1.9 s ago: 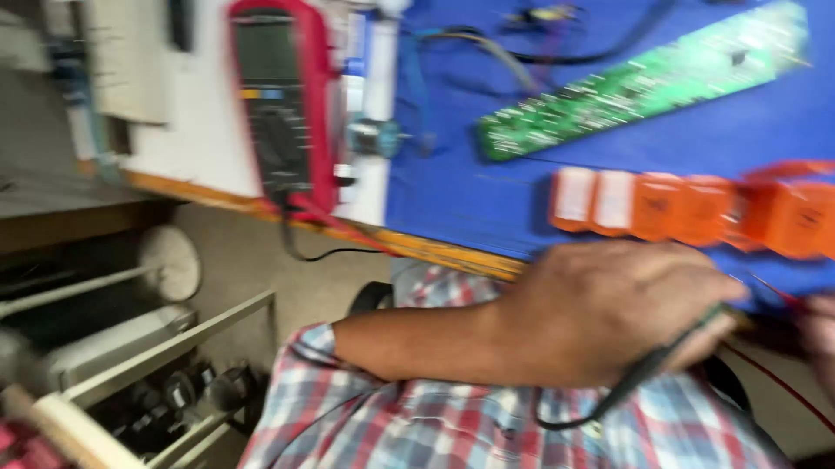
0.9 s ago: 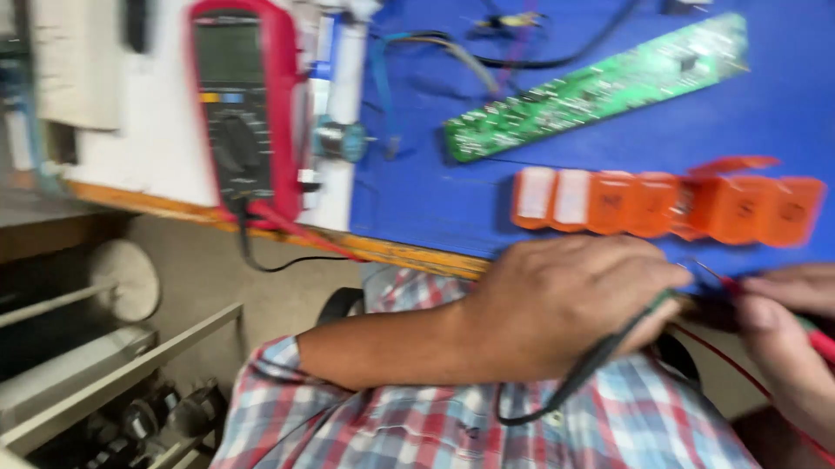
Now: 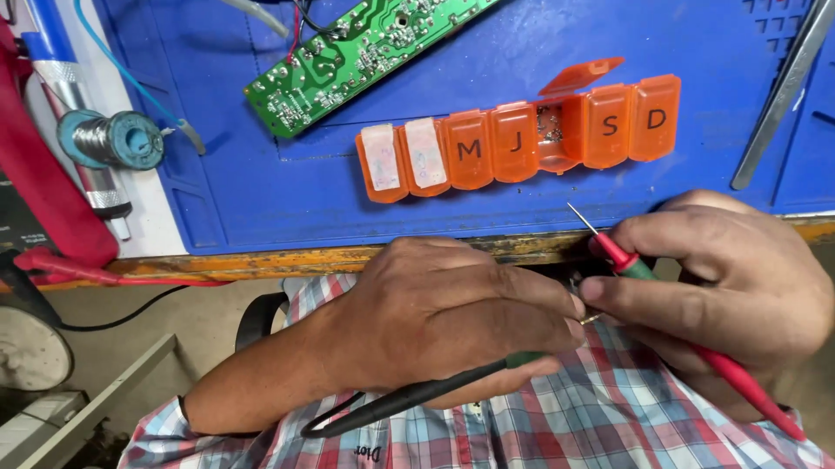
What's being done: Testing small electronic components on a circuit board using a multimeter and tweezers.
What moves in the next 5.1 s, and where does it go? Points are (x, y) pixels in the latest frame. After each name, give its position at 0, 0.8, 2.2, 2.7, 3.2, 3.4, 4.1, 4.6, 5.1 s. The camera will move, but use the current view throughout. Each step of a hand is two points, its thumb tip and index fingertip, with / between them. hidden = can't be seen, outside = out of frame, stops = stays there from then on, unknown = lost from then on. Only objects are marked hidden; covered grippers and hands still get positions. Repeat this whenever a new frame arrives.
black multimeter probe: (476, 374) (450, 334) (428, 321) (429, 312) (419, 309) (420, 310) (422, 315) stops
red multimeter probe: (691, 336) (718, 357) (507, 371) (509, 366) (501, 366) (503, 370) stops
metal tweezers: (783, 94) (783, 94) (783, 94) (765, 22) (782, 166) (788, 224) (696, 241) (697, 240) (705, 236)
left hand: (570, 348)/(576, 340) (497, 294)/(513, 293) (482, 330)/(485, 327) (473, 321)/(482, 320) (468, 323)/(470, 315) (468, 320)/(471, 320) (463, 329)/(476, 324) stops
right hand: (594, 284)/(602, 285) (731, 405)/(701, 371) (808, 119)/(829, 114) (772, 127)/(781, 65) unknown

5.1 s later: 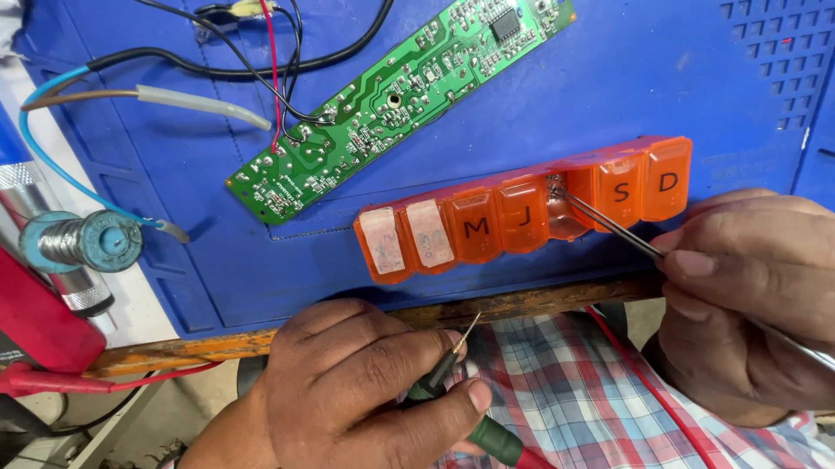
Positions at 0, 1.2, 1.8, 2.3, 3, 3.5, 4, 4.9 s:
black multimeter probe: (424, 390) (404, 368) (433, 390) (459, 401) (543, 412) (547, 370) (550, 362) (550, 356)
red multimeter probe: (514, 452) (519, 425) (544, 444) (571, 456) (688, 459) (765, 309) (754, 304) (750, 303)
metal tweezers: (705, 289) (759, 313) (703, 336) (795, 302) (722, 146) stops
tiny electronic component: hidden (619, 216) (597, 221) hidden hidden (619, 236) stops
left hand: (467, 405)/(479, 397) (472, 403)/(469, 362) (490, 394)/(490, 385) (502, 394)/(515, 398) (635, 457)/(616, 395) (615, 328)/(593, 295) (610, 317)/(589, 284) (607, 315)/(597, 272)
right hand: (698, 268)/(692, 275) (709, 304)/(722, 288) (658, 308)/(665, 307) (708, 267)/(777, 248) (652, 441)/(660, 391) (732, 293)/(711, 250) (702, 288)/(692, 239) (701, 284)/(689, 242)

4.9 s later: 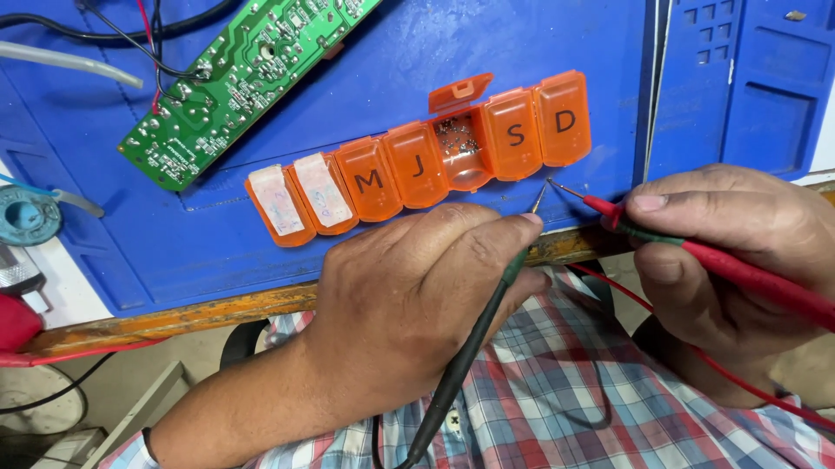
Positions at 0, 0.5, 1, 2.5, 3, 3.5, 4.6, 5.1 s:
black multimeter probe: (485, 318) (489, 317) (489, 316) (488, 335) (494, 351) (479, 329) (479, 323) (489, 320)
red multimeter probe: (708, 257) (708, 256) (708, 255) hidden hidden (685, 190) (716, 211) (688, 196)
left hand: (546, 273)/(527, 226) (547, 271)/(528, 224) (547, 269)/(528, 224) (549, 268)/(518, 227) (504, 276)/(481, 283) (536, 281)/(519, 227) (545, 270)/(522, 224) (515, 267)/(486, 246)

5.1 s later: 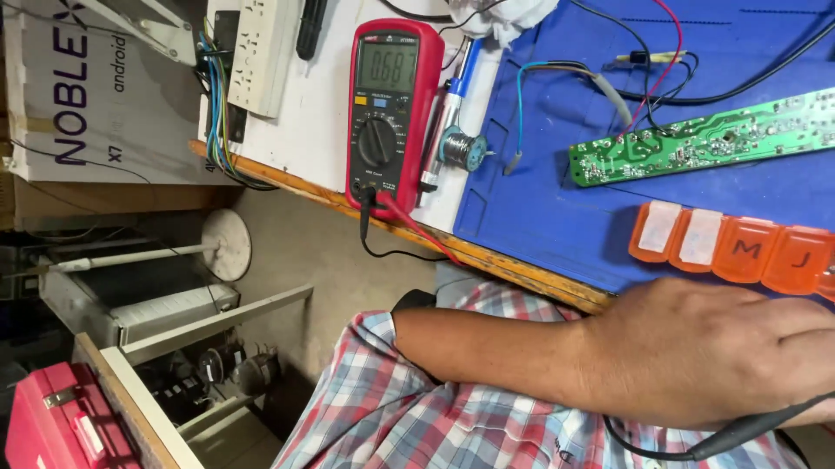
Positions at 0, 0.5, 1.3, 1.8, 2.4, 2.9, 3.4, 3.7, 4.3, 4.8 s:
black multimeter probe: (770, 421) (750, 415) (769, 408) (764, 429) (746, 399) (757, 406) (565, 378) (507, 369) (424, 283) (496, 312)
red multimeter probe: outside outside outside outside outside outside outside (608, 322) (489, 225) (564, 260)
left hand: outside/(802, 360) outside outside outside/(792, 365) outside outside (658, 397)/(654, 337) (572, 377)/(574, 312) (473, 256)/(467, 215) (549, 278)/(550, 253)

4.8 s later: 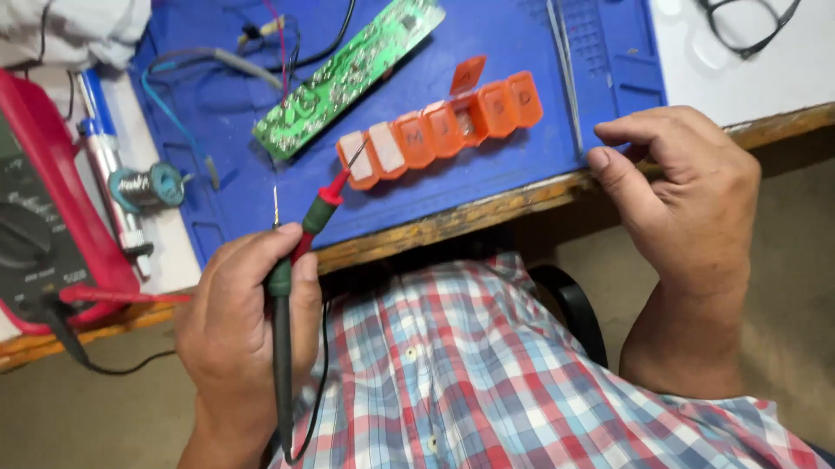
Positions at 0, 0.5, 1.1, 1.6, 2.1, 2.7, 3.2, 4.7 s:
black multimeter probe: (280, 319) (291, 289) (296, 290) (299, 288) (304, 298) (290, 302) (294, 299) (302, 296)
red multimeter probe: (308, 232) (304, 215) (304, 226) (307, 227) (316, 224) (313, 230) (312, 225) (322, 224)
metal tweezers: (566, 72) (657, 56) (601, 160) (598, 159) (572, 136) (586, 153) (585, 170) (547, 175)
left hand: (308, 256)/(291, 232) (308, 231)/(286, 217) (307, 238)/(287, 225) (310, 240)/(290, 226) (316, 245)/(304, 227) (316, 245)/(293, 229) (313, 243)/(293, 227) (320, 243)/(308, 225)
right hand: (591, 148)/(598, 130) (650, 92)/(666, 76) (582, 171)/(597, 155) (586, 172)/(602, 163) (559, 150)/(570, 135) (583, 176)/(585, 155) (574, 184)/(577, 165) (539, 190)/(540, 171)

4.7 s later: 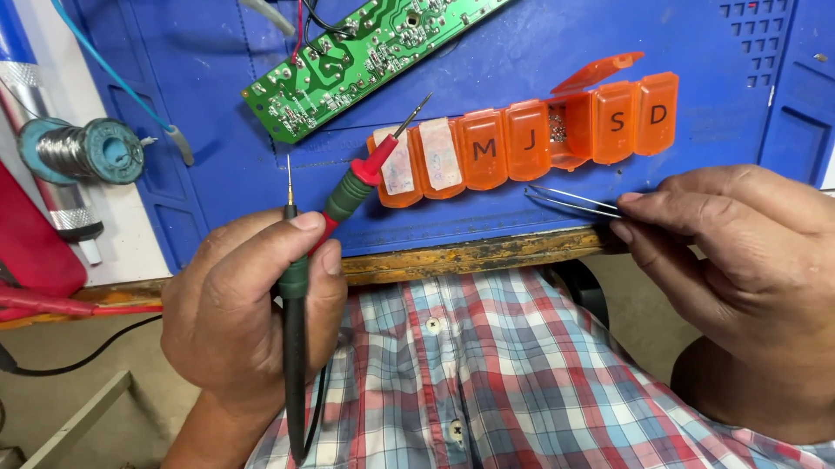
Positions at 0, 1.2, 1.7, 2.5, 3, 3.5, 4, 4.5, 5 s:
black multimeter probe: (294, 319) (289, 320) (165, 393) outside hidden hidden hidden hidden hidden
red multimeter probe: (329, 221) (319, 233) (204, 258) outside hidden hidden hidden hidden hidden
metal tweezers: (652, 219) (766, 173) (720, 205) (709, 128) (743, 128) (795, 223) (746, 214) (733, 209) (716, 205)
translucent plastic squeeze bottle: hidden hidden hidden outside outside (371, 194) (559, 228) (553, 229) (538, 213)
left hand: (323, 245)/(310, 223) (317, 256)/(300, 236) (202, 296)/(168, 272) outside outside (387, 279)/(358, 89) (525, 242)/(518, 242) (512, 255)/(515, 249) (492, 257)/(491, 236)
right hand: (620, 218)/(632, 196) (744, 190)/(762, 151) (693, 221)/(708, 183) (701, 148)/(728, 113) (724, 151)/(748, 104) (749, 217)/(765, 201) (719, 207)/(720, 189) (710, 204)/(718, 185) (693, 198)/(705, 184)

